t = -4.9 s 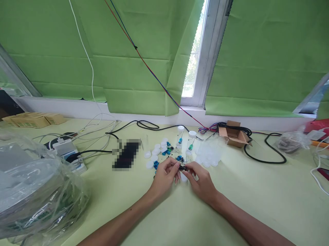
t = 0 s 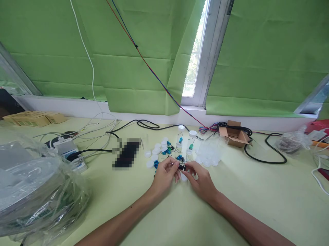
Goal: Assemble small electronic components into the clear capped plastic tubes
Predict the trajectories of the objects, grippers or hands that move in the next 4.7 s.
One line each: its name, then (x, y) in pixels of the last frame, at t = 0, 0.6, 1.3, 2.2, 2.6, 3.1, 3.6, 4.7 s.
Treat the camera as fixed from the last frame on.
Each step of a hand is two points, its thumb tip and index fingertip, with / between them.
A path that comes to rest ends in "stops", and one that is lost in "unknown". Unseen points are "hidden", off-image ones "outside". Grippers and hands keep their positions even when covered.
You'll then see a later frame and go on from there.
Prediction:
left hand: (181, 161)/(180, 167) (181, 161)/(180, 167) (182, 161)/(180, 168) (183, 164)/(182, 159) (183, 164)/(181, 160) (181, 164)/(176, 156) (185, 175)/(186, 169) (157, 146)/(153, 141)
right hand: (185, 171)/(184, 168) (184, 172)/(184, 166) (185, 171)/(184, 169) (186, 171)/(187, 171) (183, 173)/(185, 175) (190, 167)/(188, 161) (192, 166)/(190, 162) (198, 163)/(195, 162)

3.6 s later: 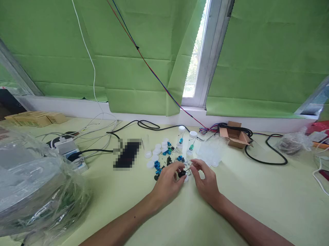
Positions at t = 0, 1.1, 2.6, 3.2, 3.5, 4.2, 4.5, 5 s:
black electronic component with wire leads: (182, 174) (186, 171) (188, 171) (179, 162) (175, 156) (175, 158) (176, 158) (182, 150)
clear plastic tube: (147, 145) (147, 145) (167, 159) (171, 164) (168, 161) (171, 162) (170, 162) (171, 159)
left hand: (185, 175)/(186, 170) (158, 147)/(154, 141) (176, 161)/(174, 160) (183, 166)/(181, 161) (178, 161)/(175, 159) (177, 162)/(174, 162) (178, 163)/(174, 161) (179, 161)/(174, 157)
right hand: (193, 167)/(191, 162) (198, 163)/(195, 163) (198, 162)/(193, 163) (186, 142)/(183, 148) (176, 136)/(178, 143) (179, 143)/(181, 151) (178, 143)/(180, 151) (185, 135)/(187, 143)

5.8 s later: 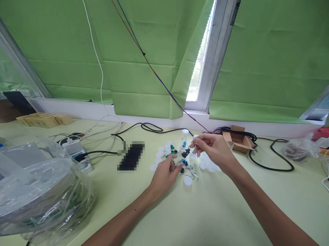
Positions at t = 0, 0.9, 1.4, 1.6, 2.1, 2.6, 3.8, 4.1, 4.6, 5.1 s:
black electronic component with wire leads: (186, 153) (182, 156) (181, 158) (180, 159) (177, 162) (177, 162) (174, 165) (175, 166) (174, 169) (176, 172)
clear plastic tube: (176, 163) (176, 163) (176, 164) (176, 164) (176, 163) (176, 164) (176, 164) (177, 164) (176, 166) (179, 170)
left hand: (181, 164)/(179, 159) (183, 165)/(180, 163) (183, 165)/(180, 163) (183, 165)/(180, 162) (184, 166)/(180, 164) (184, 165)/(180, 164) (184, 165)/(181, 165) (184, 166)/(182, 166) (184, 166)/(181, 165) (184, 173)/(185, 172)
right hand: (192, 138)/(192, 146) (188, 141)/(189, 147) (186, 143)/(187, 148) (185, 144)/(186, 148) (184, 147)/(184, 149) (184, 148)/(183, 150) (185, 145)/(185, 148) (185, 146)/(187, 150) (183, 150)/(186, 155) (190, 164)/(189, 168)

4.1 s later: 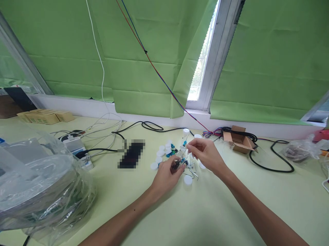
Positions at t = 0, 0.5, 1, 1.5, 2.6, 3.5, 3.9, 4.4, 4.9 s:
clear plastic tube: (177, 163) (176, 165) (179, 169) (180, 170) (173, 161) (175, 165) (174, 166) stops
left hand: (185, 165)/(182, 165) (184, 165)/(182, 164) (184, 172)/(186, 171) (180, 173)/(184, 170) (182, 160)/(181, 160) (185, 166)/(182, 167) (185, 165)/(182, 166) (185, 164)/(182, 166) (183, 161)/(180, 163)
right hand: (186, 145)/(187, 150) (184, 149)/(186, 154) (191, 163)/(189, 167) (188, 166)/(192, 169) (186, 156)/(188, 160) (191, 170)/(189, 174) stops

